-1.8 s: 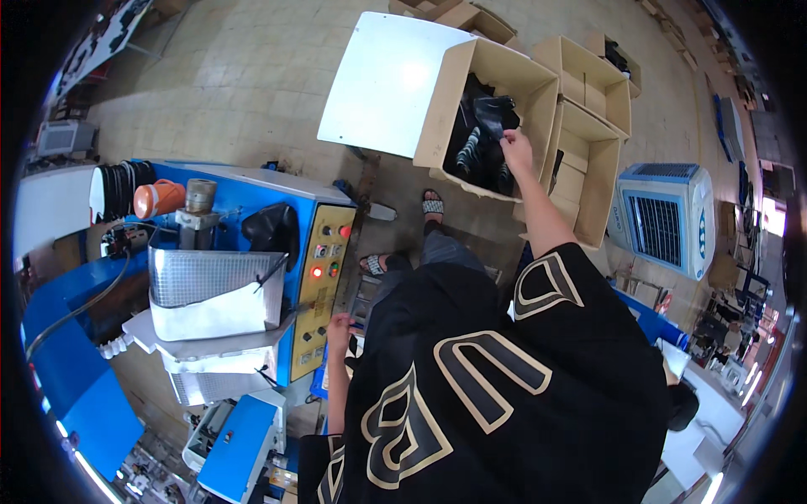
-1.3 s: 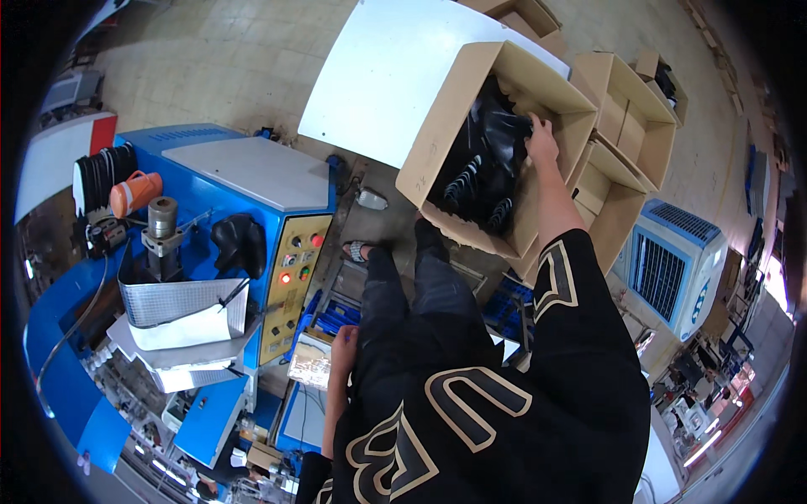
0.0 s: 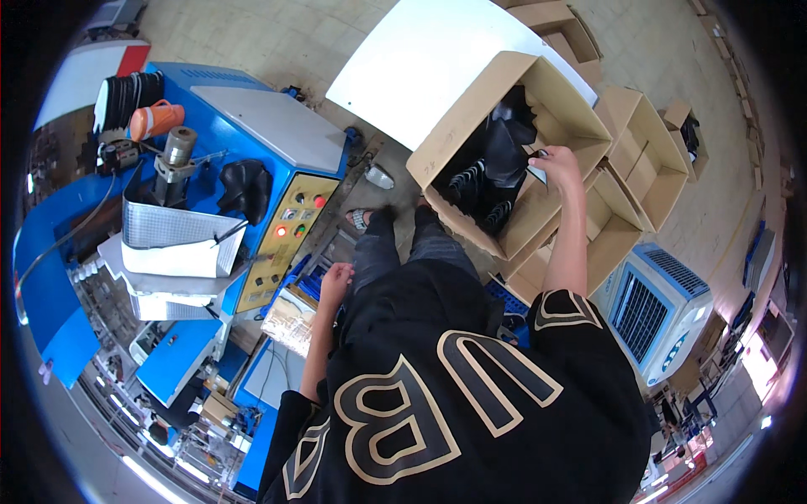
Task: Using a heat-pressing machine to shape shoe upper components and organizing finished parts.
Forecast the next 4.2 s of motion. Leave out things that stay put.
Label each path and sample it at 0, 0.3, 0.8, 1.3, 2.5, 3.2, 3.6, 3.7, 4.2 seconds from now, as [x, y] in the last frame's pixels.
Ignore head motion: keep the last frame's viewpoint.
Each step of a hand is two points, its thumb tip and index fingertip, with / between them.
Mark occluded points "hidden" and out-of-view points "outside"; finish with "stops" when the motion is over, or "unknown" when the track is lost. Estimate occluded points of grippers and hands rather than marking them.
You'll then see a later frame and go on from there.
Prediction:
black shoe upper with pale lining: [507, 154] [500, 133] [500, 124] [484, 131] [473, 150] stops
black shoe upper with pale lining: [514, 113] [514, 113] [514, 113] [514, 113] [503, 122] [517, 145] [506, 161] [502, 166] [514, 181]
left hand: [348, 266]/[351, 267] [350, 261]/[353, 260] [351, 264]/[353, 264] [366, 249]/[368, 251] [438, 202]/[430, 199] stops
right hand: [529, 163]/[534, 159] [513, 142]/[521, 144] [520, 127]/[529, 136] [500, 123]/[500, 136] [514, 129]/[513, 109] [546, 170]/[545, 166] [514, 174]/[517, 177] [512, 172]/[516, 178] [514, 200]/[524, 216]

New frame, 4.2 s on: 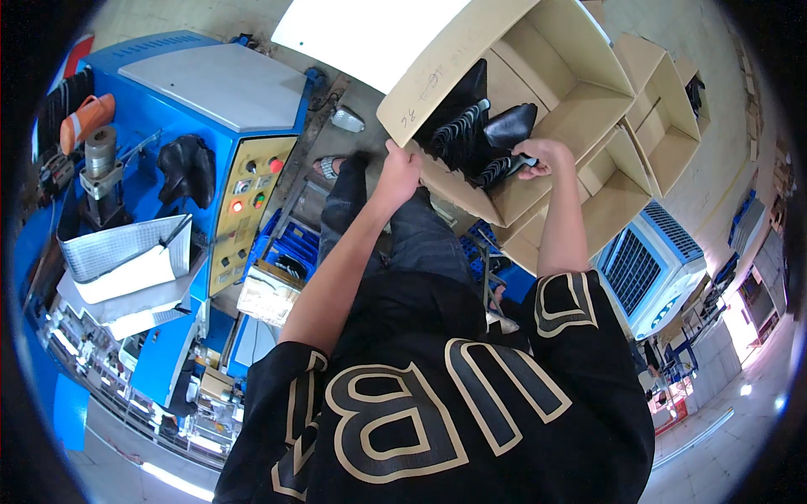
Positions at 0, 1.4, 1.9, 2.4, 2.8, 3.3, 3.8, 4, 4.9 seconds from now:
black shoe upper with pale lining: [509, 127] [502, 127] [519, 138] [435, 172] hidden hidden hidden hidden hidden
black shoe upper with white lining: [187, 169] [187, 169] [187, 169] [187, 169] [182, 158] [186, 355] [218, 291] [200, 271] [186, 291]
black shoe upper with pale lining: hidden hidden hidden [81, 306] [81, 306] [81, 306] [85, 281] [78, 253] [321, 255]
left hand: [414, 153]/[402, 151] [418, 152]/[405, 150] [424, 152]/[403, 144] [294, 241]/[296, 232] [252, 288]/[252, 275] [213, 319]/[188, 305] [211, 279]/[208, 269] [189, 269]/[187, 259] [179, 283]/[176, 278]
right hand: [507, 148]/[518, 166] [482, 134]/[509, 112] [494, 137]/[519, 106] [233, 128]/[230, 109] [209, 127]/[203, 117] [157, 311]/[172, 299] [63, 257]/[71, 237] [95, 194]/[111, 181] [183, 267]/[179, 252]

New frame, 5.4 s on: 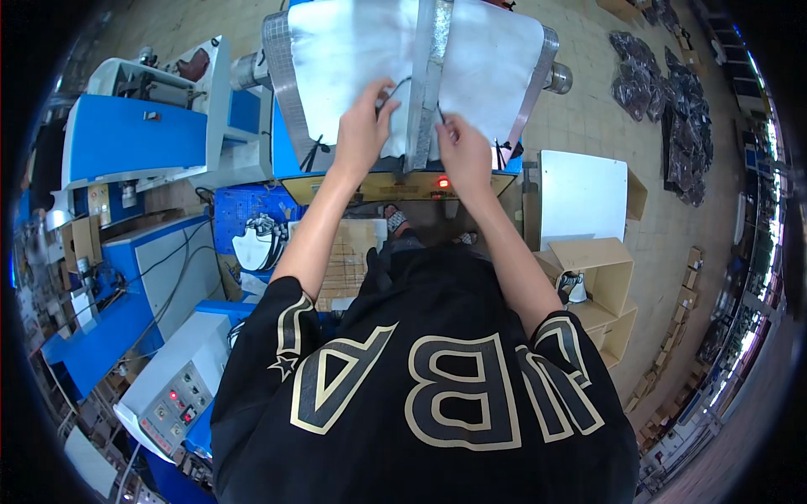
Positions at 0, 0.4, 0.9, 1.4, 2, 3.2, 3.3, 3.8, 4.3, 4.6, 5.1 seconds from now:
black shoe upper with white lining: [417, 120] [429, 53] [431, 33] [421, 28] [418, 24] [418, 24] [423, 25] [426, 19] [419, 17] [420, 13] hidden
left hand: [395, 104]/[391, 86] [403, 47]/[406, 18] [405, 56]/outside [405, 54]/[399, 10] [401, 55]/[404, 17] [401, 43]/[399, 25] [408, 18]/[398, 17] [395, 7]/[391, 10] outside/[394, 7] [402, 7]/outside [373, 179]/[377, 162]
right hand: [440, 129]/[442, 122] [450, 44]/[448, 16] [433, 66]/outside [433, 63]/outside [441, 52]/[430, 8] [436, 44]/[431, 15] [437, 24]/[439, 14] [440, 6]/[444, 15] [445, 1]/[448, 11] [440, 10]/outside [486, 236]/[484, 229]

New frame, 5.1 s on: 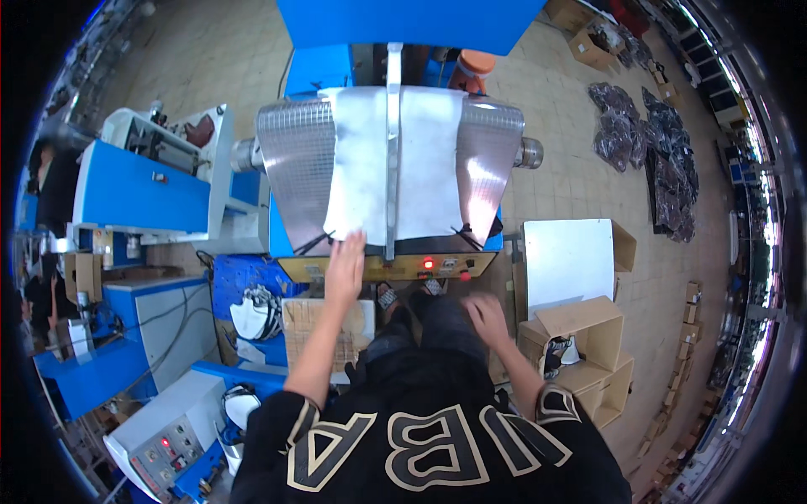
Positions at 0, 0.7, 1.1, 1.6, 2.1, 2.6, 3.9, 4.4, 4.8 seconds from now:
black shoe upper with pale lining: [565, 350] [565, 350] [568, 351] [561, 350] [562, 330] [551, 330] stops
left hand: [359, 259]/[362, 243] [349, 304]/[349, 303] [396, 317]/[386, 319] [524, 332]/[507, 336] [529, 346]/[515, 351] [528, 346]/[511, 343] [510, 352]/[506, 353] [519, 355]/[512, 348] [497, 331]/[487, 326]
right hand: [470, 308]/[468, 302] [545, 353]/[541, 355] [556, 346]/[555, 344] [557, 351]/[559, 349] [554, 345]/[555, 338] [554, 324]/[549, 322] [527, 353]/[530, 352] [530, 363]/[537, 354] [577, 343]/[577, 340]

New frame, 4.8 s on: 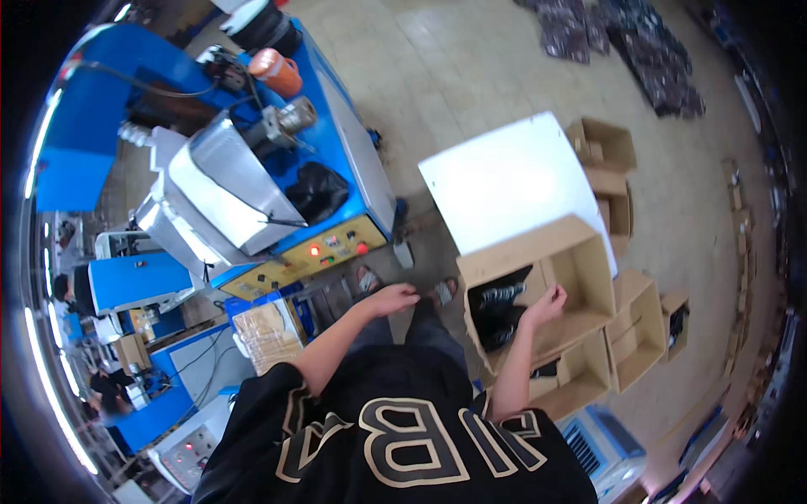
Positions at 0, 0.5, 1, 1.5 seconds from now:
left hand: [416, 299]/[414, 295] [338, 324]/[332, 319] [308, 327]/[314, 332] [303, 314]/[307, 314]
right hand: [550, 287]/[552, 283] [372, 199]/[375, 197] [372, 185]/[391, 183] [379, 198]/[394, 198]

